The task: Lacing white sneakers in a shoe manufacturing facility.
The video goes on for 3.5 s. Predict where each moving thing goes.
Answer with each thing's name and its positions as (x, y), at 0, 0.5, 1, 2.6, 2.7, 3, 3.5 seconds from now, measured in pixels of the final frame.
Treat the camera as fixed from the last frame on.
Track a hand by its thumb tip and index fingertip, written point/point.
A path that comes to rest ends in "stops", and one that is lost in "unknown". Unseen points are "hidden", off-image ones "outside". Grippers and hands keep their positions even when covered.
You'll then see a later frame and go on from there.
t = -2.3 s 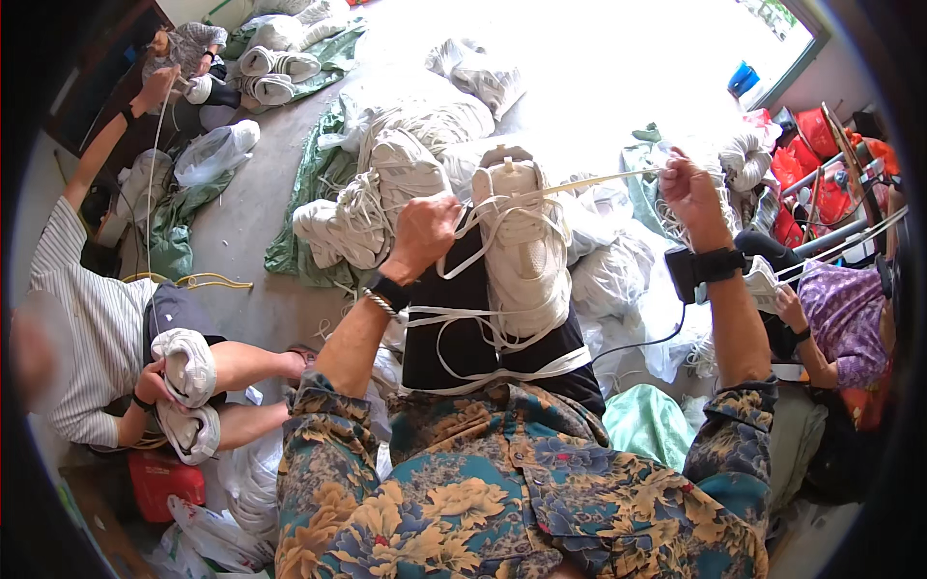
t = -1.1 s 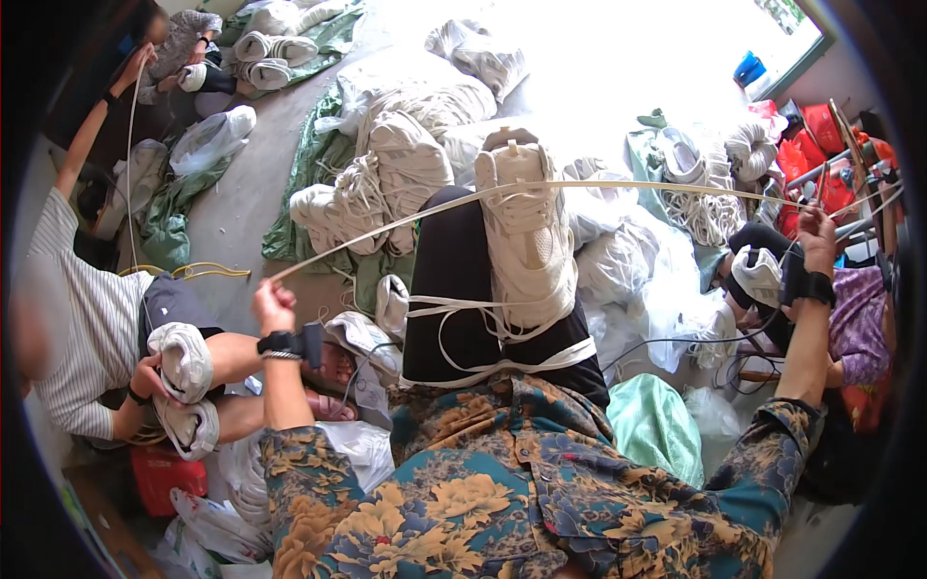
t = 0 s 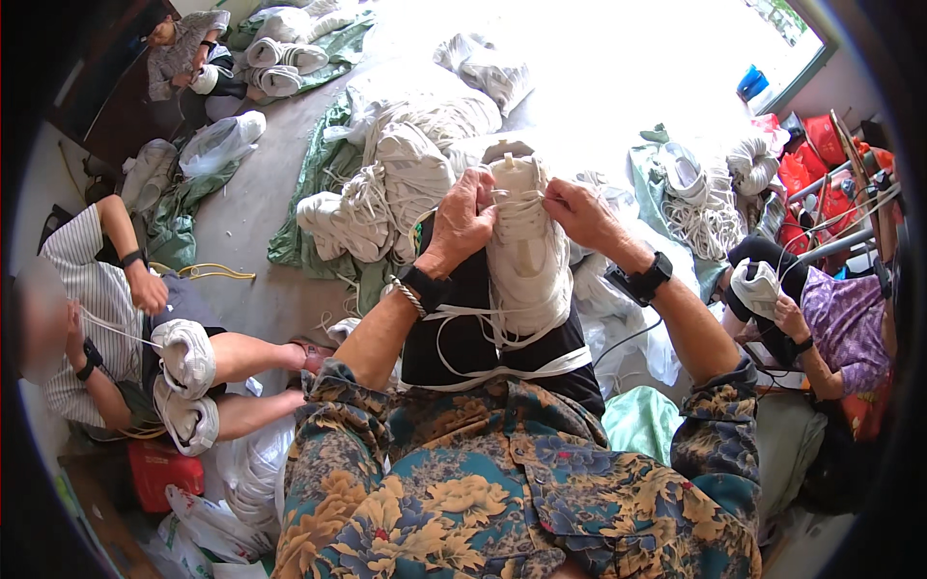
flat white shoelace: (519, 203) (514, 200) (518, 201) (504, 200) (501, 198) (496, 201) (497, 212)
left hand: (494, 206)/(492, 194) (469, 197)/(468, 184) (457, 182)/(471, 184) (452, 220)/(468, 232) (456, 214)/(477, 229) (391, 208)/(405, 208) (311, 327)/(313, 332)
right hand: (544, 201)/(550, 200) (585, 180)/(578, 174) (557, 176)/(552, 171) (510, 179)/(508, 177) (505, 182)/(503, 180) (504, 189)/(502, 188) (497, 196)/(497, 191)

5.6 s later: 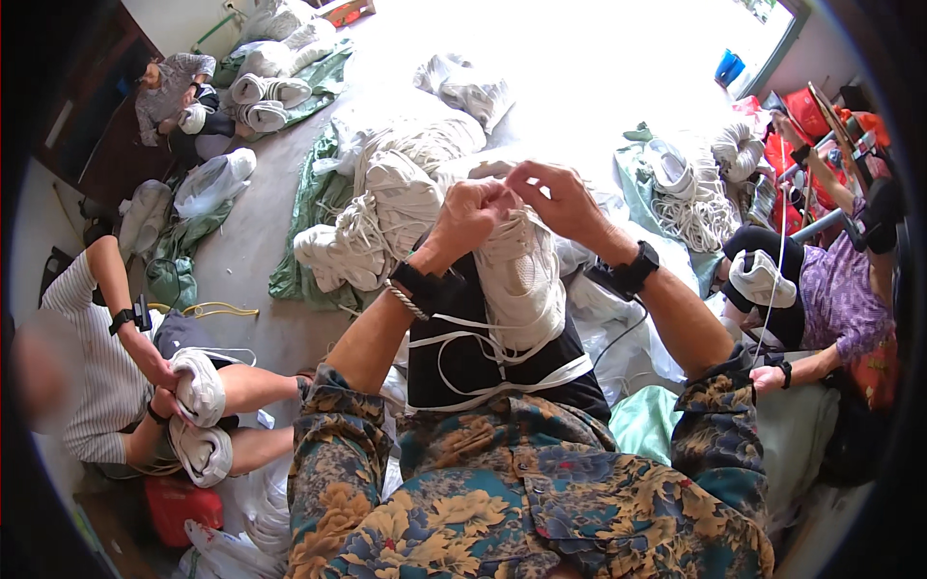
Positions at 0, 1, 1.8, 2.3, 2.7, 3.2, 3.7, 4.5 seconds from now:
left hand: (507, 201)/(512, 196) (387, 206)/(391, 214) (379, 207)/(382, 209) (347, 230)/(343, 221) (459, 195)/(463, 201) (441, 206)/(445, 212) (413, 214)/(418, 222) (464, 220)/(470, 230)
right hand: (521, 185)/(513, 179) (526, 207)/(524, 202) (519, 152)/(507, 168) (593, 112)/(572, 118) (707, 120)/(693, 115) (713, 124)/(702, 120) (743, 126)/(735, 124) (707, 190)/(705, 190)

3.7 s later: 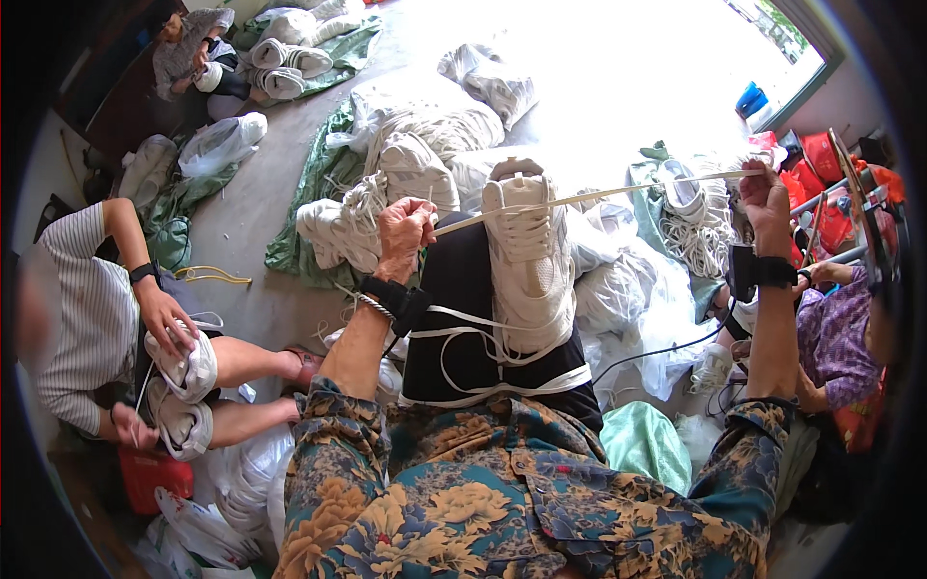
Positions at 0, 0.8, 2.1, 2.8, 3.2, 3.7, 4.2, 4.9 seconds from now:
flat white shoelace: (521, 208) (527, 215) (524, 217) (524, 216) (519, 220) (527, 218) (465, 202) (520, 205)
left hand: (430, 201)/(433, 210) (482, 215)/(487, 225) (483, 203)/(483, 194) (494, 208)/(486, 204) (592, 267)/(587, 265) (518, 187)/(516, 189) (428, 181)/(426, 183) (340, 218)/(348, 214)
right hand: (764, 164)/(757, 161) (719, 219)/(717, 219) (547, 195)/(525, 174) (549, 204)/(553, 196) (550, 201)/(551, 191) (557, 202)/(557, 196) (485, 224)/(481, 222) (565, 152)/(549, 162)

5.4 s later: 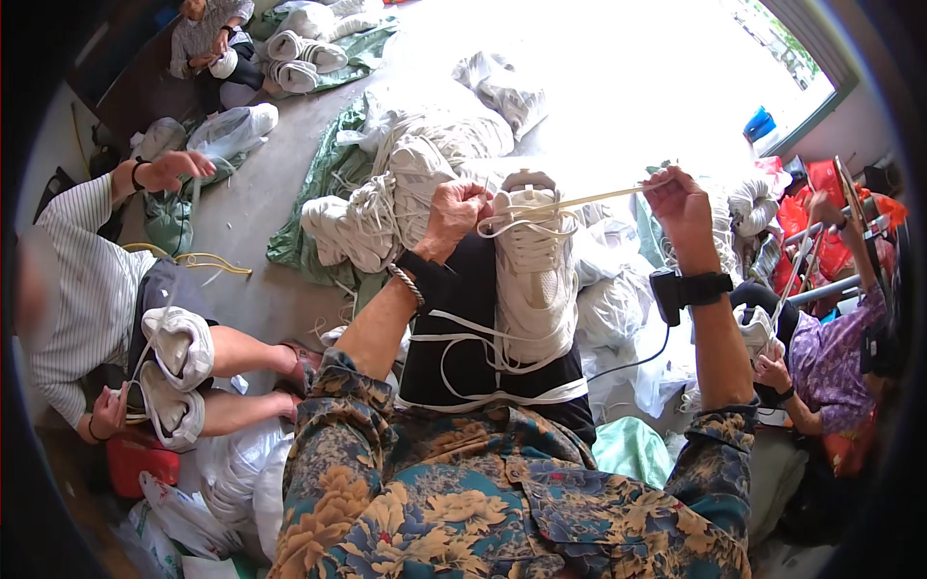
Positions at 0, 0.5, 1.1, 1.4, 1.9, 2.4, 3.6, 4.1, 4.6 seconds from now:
white sneaker: (535, 268) (537, 267) (536, 267) (536, 268) (538, 267) (534, 271) (540, 274) (536, 266) (603, 216)
flat white shoelace: (532, 216) (531, 223) (522, 225) (521, 227) (531, 221) (536, 232) (538, 237) (525, 228) hidden
left hand: (487, 191)/(494, 197) (495, 211)/(497, 220) (500, 204)/(498, 204) (490, 210)/(486, 217) (493, 205)/(507, 193) (537, 195)/(540, 194) (528, 198)/(533, 200) (463, 216)/(461, 202) (509, 209)/(516, 210)
right hand: (675, 168)/(672, 169) (561, 173)/(557, 170) (511, 209)/(512, 207) (515, 210)/(510, 207) (566, 178)/(556, 170) (576, 199)/(568, 203) (560, 201)/(552, 193) (538, 181)/(534, 171) (627, 215)/(621, 191)

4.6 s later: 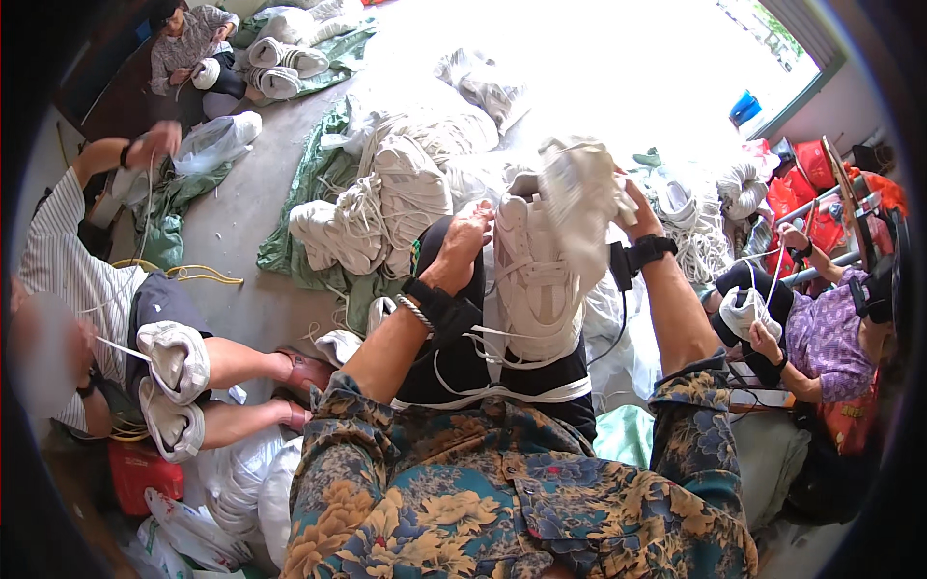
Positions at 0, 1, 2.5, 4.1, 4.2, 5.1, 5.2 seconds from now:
white sneaker: (582, 206) (624, 276) hidden hidden hidden hidden hidden
flat white shoelace: hidden (527, 274) (512, 284) (535, 294) (534, 293) (563, 318) (551, 337)
left hand: (486, 205)/(493, 206) (513, 211)/(492, 193) (497, 293)/(495, 295) (520, 289)/(526, 280) (521, 288)/(527, 280) (537, 309)/(544, 304) (543, 312)/(532, 311)
right hand: (606, 202)/(598, 179) (643, 302)/(643, 289) (563, 326)/(558, 306) (555, 364)/(542, 357) (545, 371)/(532, 364) (633, 378)/(596, 375) (603, 319)/(584, 314)

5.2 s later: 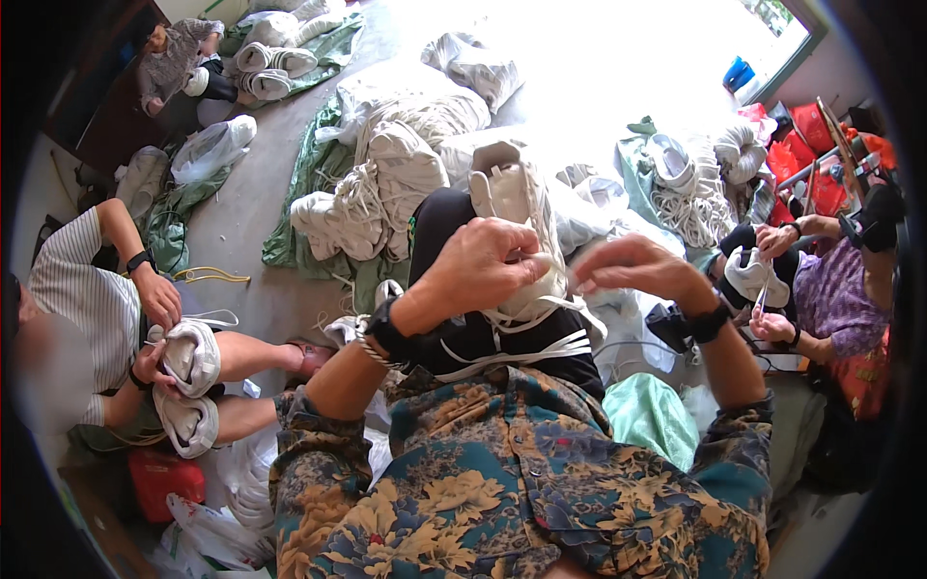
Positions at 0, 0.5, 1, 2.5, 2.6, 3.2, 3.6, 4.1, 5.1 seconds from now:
flat white shoelace: (550, 297) (469, 250) (462, 238) (527, 218) (527, 219) (522, 230) (516, 226) (517, 231) (513, 233)
left hand: (539, 269)/(528, 270) (440, 299)/(415, 311) (440, 222)/(420, 250) (456, 231)/(481, 237) (454, 224)/(480, 228) (248, 398)/(250, 408) (278, 343)/(272, 327) (486, 236)/(488, 243) (480, 226)/(480, 224)
right hand: (600, 274)/(581, 271) (506, 177)/(505, 152) (522, 288)/(512, 271) (790, 159)/(788, 155) (796, 163)/(793, 160) (833, 272)/(832, 271) (806, 275)/(803, 269) (761, 323)/(757, 326) (544, 212)/(543, 202)

